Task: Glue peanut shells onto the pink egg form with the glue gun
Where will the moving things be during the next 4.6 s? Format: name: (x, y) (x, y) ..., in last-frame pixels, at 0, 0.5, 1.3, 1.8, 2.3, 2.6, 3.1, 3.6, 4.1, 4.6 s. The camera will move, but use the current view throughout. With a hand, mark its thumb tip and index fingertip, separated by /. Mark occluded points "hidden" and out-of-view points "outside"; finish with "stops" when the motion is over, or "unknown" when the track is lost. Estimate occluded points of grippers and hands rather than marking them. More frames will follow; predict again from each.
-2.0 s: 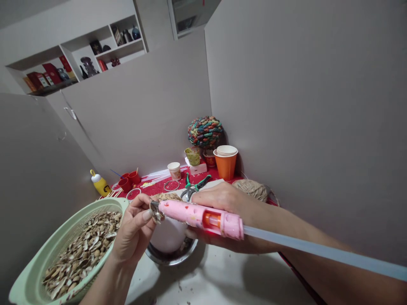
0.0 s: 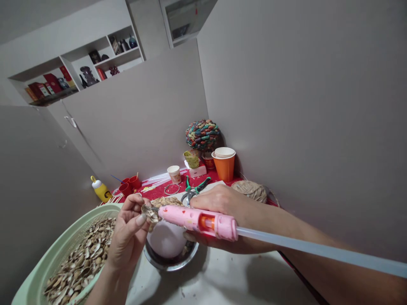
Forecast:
peanut shell half: (149, 213) (147, 212) (143, 210) (146, 208) (149, 209) (149, 209) (148, 207) (146, 207) (142, 206) (138, 206)
left hand: (144, 216)/(141, 200) (141, 214)/(137, 200) (136, 212)/(132, 198) (143, 212)/(137, 199) (150, 214)/(141, 201) (150, 213)/(141, 200) (147, 212)/(139, 200) (144, 210)/(135, 199) (140, 208)/(131, 197) (134, 209)/(127, 197)

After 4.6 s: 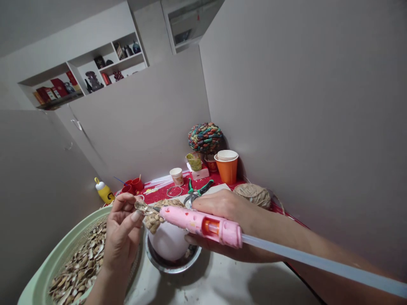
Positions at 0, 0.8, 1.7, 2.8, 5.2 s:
pink hot glue gun: (200, 225) (198, 227) (198, 226) (198, 226) (221, 195)
peanut shell half: (142, 208) (142, 207) (142, 209) (143, 211) (145, 242)
left hand: (138, 211)/(132, 198) (138, 210)/(133, 197) (138, 210)/(135, 196) (139, 210)/(137, 195) (148, 244)/(146, 236)
right hand: (186, 233)/(202, 232) (188, 237)/(204, 235) (188, 235)/(205, 234) (190, 235)/(205, 237) (154, 205)/(159, 210)

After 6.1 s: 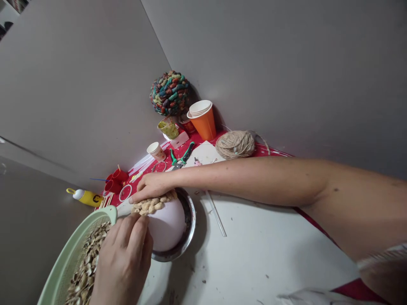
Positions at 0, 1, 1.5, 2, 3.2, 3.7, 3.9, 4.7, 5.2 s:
pink egg form partly covered with shells: (162, 220) (162, 220) (162, 220) (162, 220) (173, 222) (173, 222) (172, 222) (169, 218) (169, 220)
peanut shell half: (141, 214) (148, 218) (149, 220) (154, 221) hidden hidden hidden hidden hidden
left hand: (145, 229)/(150, 219) (145, 229)/(152, 225) (152, 241)/(155, 225) (120, 227)/(121, 202) (141, 216)/(148, 200) (138, 218)/(147, 200) (139, 217)/(147, 200) (136, 218)/(139, 197) (152, 219)/(141, 197)
right hand: (128, 204)/(143, 203) (131, 204)/(143, 204) (132, 204)/(143, 204) (134, 201)/(143, 202) (152, 232)/(158, 231) (154, 236)/(152, 232) (152, 239)/(151, 234) (158, 225)/(138, 191) (159, 223)/(140, 198)

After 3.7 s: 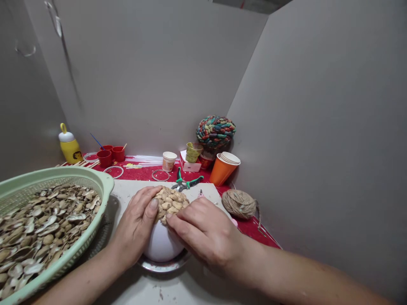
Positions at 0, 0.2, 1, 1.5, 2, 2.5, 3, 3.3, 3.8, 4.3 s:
left hand: (154, 201)/(163, 191) (155, 201)/(163, 191) (154, 200)/(155, 183) (164, 212)/(156, 183) (165, 212)/(159, 184) (162, 207)/(158, 184) (159, 202)/(162, 187) (159, 208)/(163, 189) stops
right hand: (177, 230)/(168, 224) (179, 232)/(169, 226) (177, 221)/(170, 177) (175, 220)/(166, 184) (174, 221)/(166, 185) (174, 218)/(167, 185) (185, 218)/(180, 212) (179, 222)/(174, 222) stops

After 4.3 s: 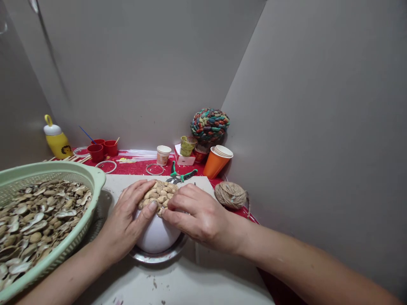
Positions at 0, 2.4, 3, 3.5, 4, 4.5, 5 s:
pink egg form partly covered with shells: (157, 219) (168, 217) (174, 212) (188, 214) (188, 214) (173, 208) (163, 205)
right hand: (169, 216)/(166, 216) (175, 181)/(173, 157) (187, 173)/(180, 158) (193, 168)/(185, 163) (216, 253)/(226, 254) (194, 204)/(198, 199) (193, 206)/(189, 208)

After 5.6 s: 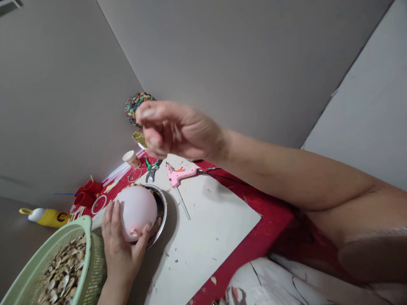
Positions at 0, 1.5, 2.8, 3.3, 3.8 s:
pink hot glue gun: (181, 175) (146, 166) (146, 169) (138, 165) (139, 182)
pink egg form partly covered with shells: (136, 213) (133, 220) (130, 216) (116, 227) (130, 223)
left hand: (146, 224)/(119, 202) (127, 222)/(91, 212) (130, 233)/(102, 220) unknown
right hand: (139, 121)/(145, 132) (138, 179)/(143, 182) (140, 178)/(142, 180) (132, 177)/(139, 180) (137, 190)/(134, 185)

